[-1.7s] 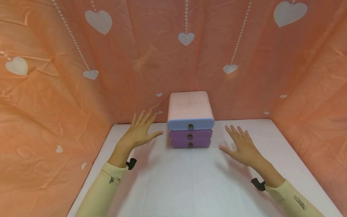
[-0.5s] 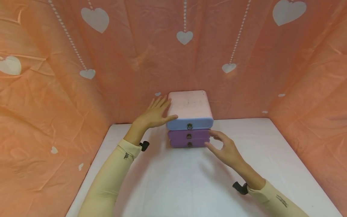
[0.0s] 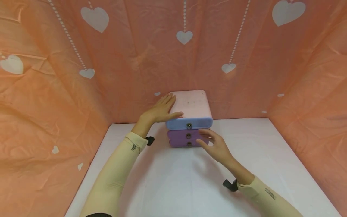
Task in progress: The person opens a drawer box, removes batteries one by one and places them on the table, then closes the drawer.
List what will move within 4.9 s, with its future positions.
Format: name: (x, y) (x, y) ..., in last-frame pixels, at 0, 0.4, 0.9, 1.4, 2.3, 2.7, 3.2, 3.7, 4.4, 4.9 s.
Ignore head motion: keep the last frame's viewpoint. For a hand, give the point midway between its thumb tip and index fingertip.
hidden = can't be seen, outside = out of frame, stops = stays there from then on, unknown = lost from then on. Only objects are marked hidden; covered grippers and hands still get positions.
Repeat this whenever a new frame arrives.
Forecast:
right hand: (195, 137) (191, 135) (190, 134) (189, 133) (187, 132) (184, 130) (186, 130) (187, 130) (187, 134) (188, 137)

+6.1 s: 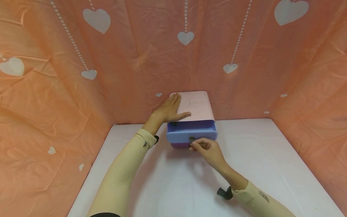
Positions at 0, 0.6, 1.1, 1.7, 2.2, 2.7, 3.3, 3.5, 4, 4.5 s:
blue plastic drawer with ring pull: (192, 132) (192, 134) (192, 136) (192, 138) (192, 139) (193, 140) stops
right hand: (190, 145) (190, 151) (190, 155) (190, 158) (191, 161) (191, 163) (192, 166) stops

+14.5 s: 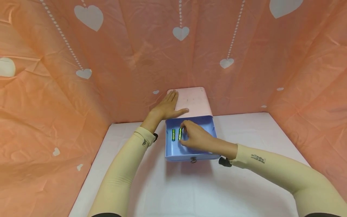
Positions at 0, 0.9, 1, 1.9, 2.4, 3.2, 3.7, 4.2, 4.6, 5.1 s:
green and yellow battery: (180, 134) (196, 127) (199, 126) (221, 125) (224, 130) (225, 137) (226, 139) stops
right hand: (178, 136) (195, 129) (198, 129) (218, 127) (222, 132) (224, 139) stops

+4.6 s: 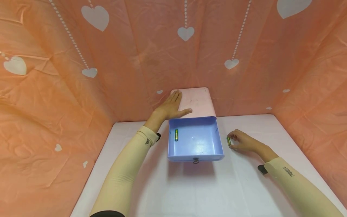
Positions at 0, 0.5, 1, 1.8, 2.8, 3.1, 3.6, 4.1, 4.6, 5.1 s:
right hand: (227, 143) (227, 143) (227, 139) (227, 130) (215, 127) (208, 129) (196, 130) (187, 133) (182, 135) (177, 135)

